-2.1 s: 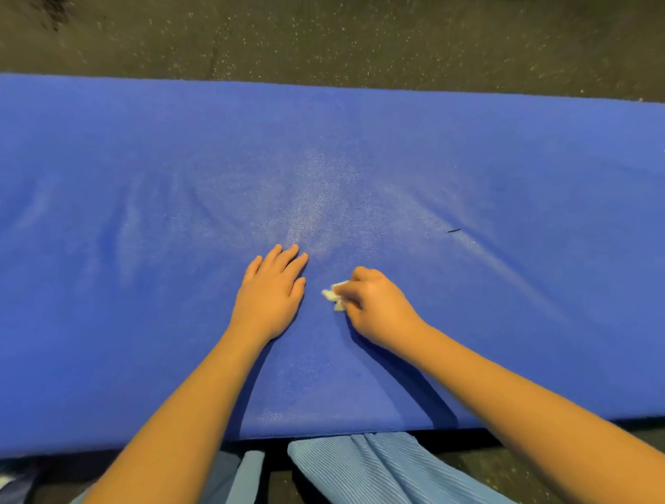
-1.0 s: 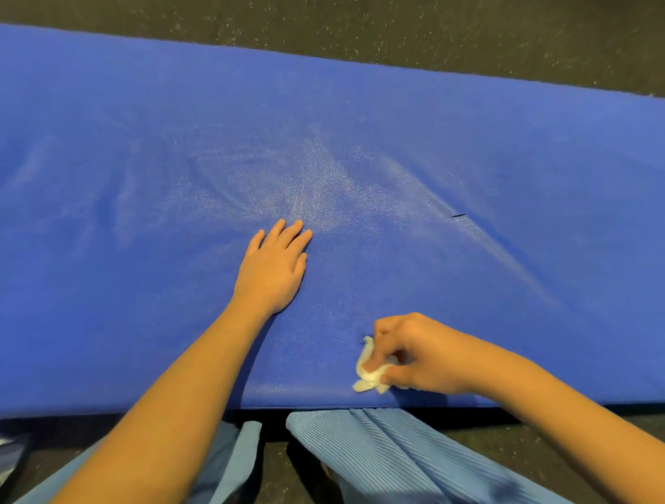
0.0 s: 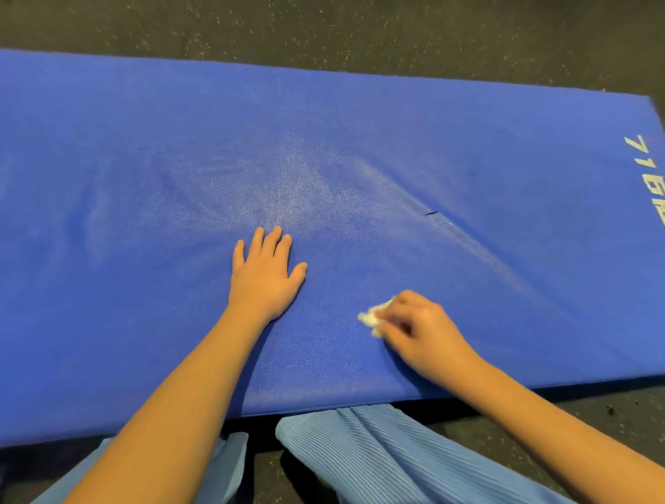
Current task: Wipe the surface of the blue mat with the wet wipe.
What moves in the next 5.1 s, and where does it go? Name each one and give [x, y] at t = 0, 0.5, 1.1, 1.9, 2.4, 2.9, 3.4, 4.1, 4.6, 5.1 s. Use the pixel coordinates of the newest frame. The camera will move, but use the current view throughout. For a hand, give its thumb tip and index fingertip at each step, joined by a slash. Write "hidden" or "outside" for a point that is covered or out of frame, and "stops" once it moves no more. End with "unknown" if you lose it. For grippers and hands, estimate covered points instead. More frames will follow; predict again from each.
white wet wipe: [375, 317] [350, 315] [386, 247] [361, 236] [369, 229] [373, 190] [356, 184] [370, 147] [364, 124] [335, 112]
left hand: [301, 259]/[284, 231] [300, 259]/[284, 231] [301, 259]/[285, 230] [305, 256]/[288, 233] [307, 234]/[293, 209] [304, 237]/[290, 218] [305, 197]/[294, 179] [299, 171]/[292, 161] [300, 152]/[290, 144] [298, 144]/[289, 138]
right hand: [372, 322]/[370, 323] [359, 323]/[346, 321] [391, 255]/[387, 257] [366, 251]/[370, 260] [378, 239]/[380, 241] [379, 188]/[382, 191] [357, 188]/[361, 191] [374, 144]/[376, 141] [367, 125]/[369, 128] [347, 132]/[346, 130]

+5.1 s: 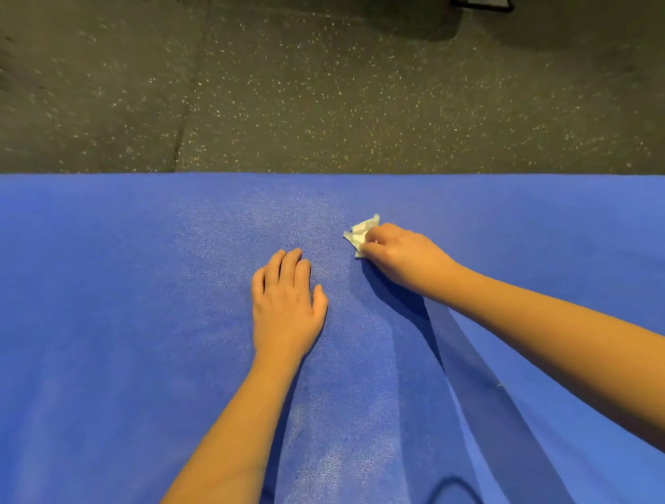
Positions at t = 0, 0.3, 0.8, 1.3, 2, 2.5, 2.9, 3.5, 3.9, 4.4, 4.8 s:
white wet wipe: [361, 235] [352, 199] [370, 187] [441, 183] [437, 220] [406, 262] [417, 291] [455, 305] [470, 327] [461, 362] [466, 386]
left hand: [314, 284]/[301, 270] [312, 284]/[301, 271] [312, 283]/[301, 270] [311, 283]/[300, 270] [312, 282]/[302, 269] [318, 299]/[305, 275] [331, 334]/[317, 300] stops
right hand: [376, 260]/[375, 258] [365, 215]/[363, 216] [387, 202]/[378, 195] [450, 195]/[439, 197] [441, 238]/[430, 227] [412, 278]/[404, 279] [418, 305]/[410, 296] [456, 314]/[456, 319] [475, 339]/[476, 347] [466, 371]/[475, 383] [469, 394]/[480, 404]

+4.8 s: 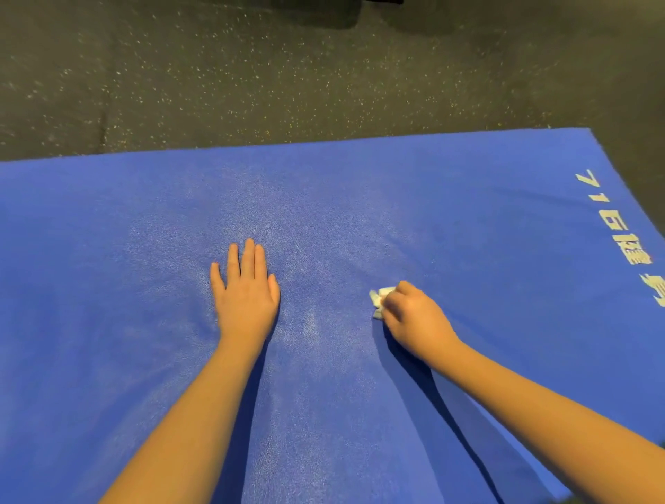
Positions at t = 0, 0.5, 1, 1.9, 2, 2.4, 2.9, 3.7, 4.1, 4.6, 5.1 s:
white wet wipe: [379, 300] [367, 358] [395, 388] [434, 468] [424, 495] [451, 440] [453, 353] [423, 310] [404, 294] [376, 294] [397, 240]
left hand: [266, 276]/[253, 254] [315, 340]/[304, 309] [313, 336]/[304, 303] [347, 369]/[333, 331] [345, 368]/[331, 330] [347, 368]/[333, 330] [347, 370]/[333, 331] [342, 325]/[326, 293] [341, 321]/[324, 291] [342, 321]/[325, 291] [319, 270]/[305, 245]
right hand: [381, 305]/[391, 313] [372, 368]/[372, 370] [400, 396]/[397, 398] [447, 489]/[432, 489] outside [456, 452]/[450, 464] [457, 363]/[451, 369] [425, 321]/[422, 326] [406, 296]/[405, 302] [385, 315]/[385, 318] [400, 251]/[397, 257]

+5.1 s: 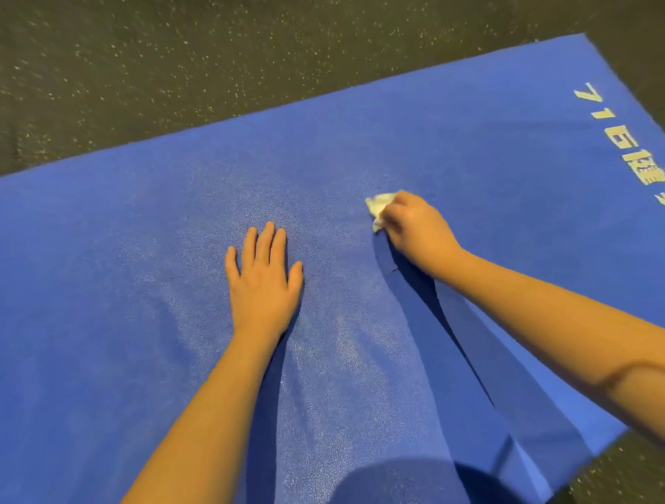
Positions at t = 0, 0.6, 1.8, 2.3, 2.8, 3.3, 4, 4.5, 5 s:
white wet wipe: [378, 209] [327, 203] [313, 103] [343, 124] [345, 194] [388, 230] [403, 325] [463, 384] [504, 456]
left hand: [296, 260]/[276, 234] [291, 253]/[275, 236] [279, 237]/[259, 211] [278, 236]/[258, 212] [278, 234]/[257, 211] [277, 238]/[259, 216] [311, 309]/[296, 276] [387, 480]/[378, 396] outside/[378, 427]
right hand: [384, 221]/[382, 228] [342, 225]/[343, 227] [328, 118]/[324, 119] [354, 137]/[355, 149] [355, 211]/[363, 218] [390, 237]/[397, 243] [412, 342]/[409, 340] [469, 407]/[468, 415] [522, 501]/[514, 487]

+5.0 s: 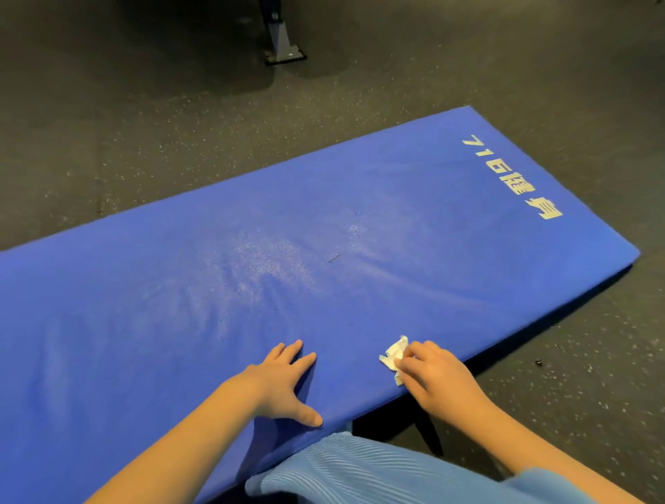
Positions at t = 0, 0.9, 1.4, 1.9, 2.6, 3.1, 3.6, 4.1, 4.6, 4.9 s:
white wet wipe: [394, 356] [381, 311] [278, 327] [192, 399] [231, 447] [266, 404] [243, 392] [219, 386] [241, 327] [213, 346]
blue gym mat: [249, 296] [241, 284] [173, 287] [110, 332] [97, 357] [131, 355] stops
left hand: [320, 419]/[314, 347] [285, 400]/[286, 349] [145, 410]/[153, 377] [47, 496]/[50, 495] outside [188, 406]/[185, 381] [182, 417]/[187, 381] [181, 403]/[187, 376] [180, 387]/[179, 357] [185, 384]/[182, 361]
right hand: [401, 378]/[405, 380] [411, 325]/[388, 318] [301, 351]/[275, 335] [220, 420]/[199, 413] [242, 457]/[244, 459] [271, 410]/[286, 413] [238, 403]/[254, 405] [211, 404]/[231, 403] [241, 334]/[256, 340] [210, 357]/[227, 359]

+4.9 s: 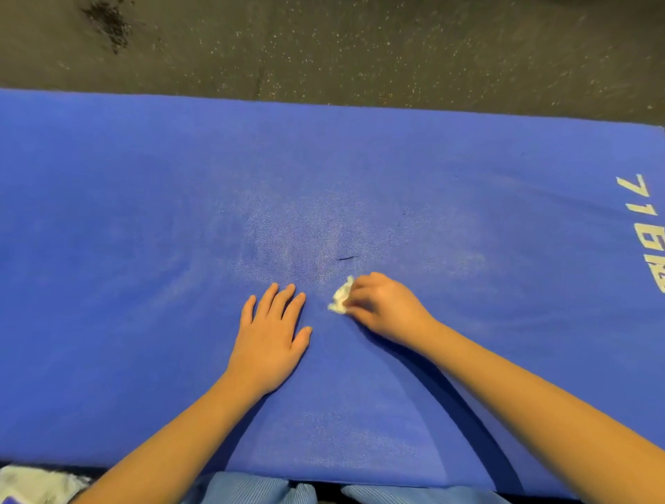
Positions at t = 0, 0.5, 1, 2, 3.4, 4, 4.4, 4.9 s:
white wet wipe: [342, 296] [372, 229] [349, 227] [384, 182] [379, 150] [350, 148] [362, 116] [431, 106]
left hand: [308, 325]/[300, 291] [310, 296]/[304, 262] [318, 284]/[304, 258] [318, 222]/[309, 210] [322, 197]/[309, 188] [319, 182]/[311, 178] [333, 178]/[324, 164] [332, 177]/[325, 164]
right hand: [340, 309]/[348, 314] [370, 229]/[376, 236] [347, 232]/[356, 243] [386, 183]/[395, 194] [383, 148]/[393, 157] [355, 160]/[361, 165] [362, 117]/[368, 124] [436, 107]/[440, 128]

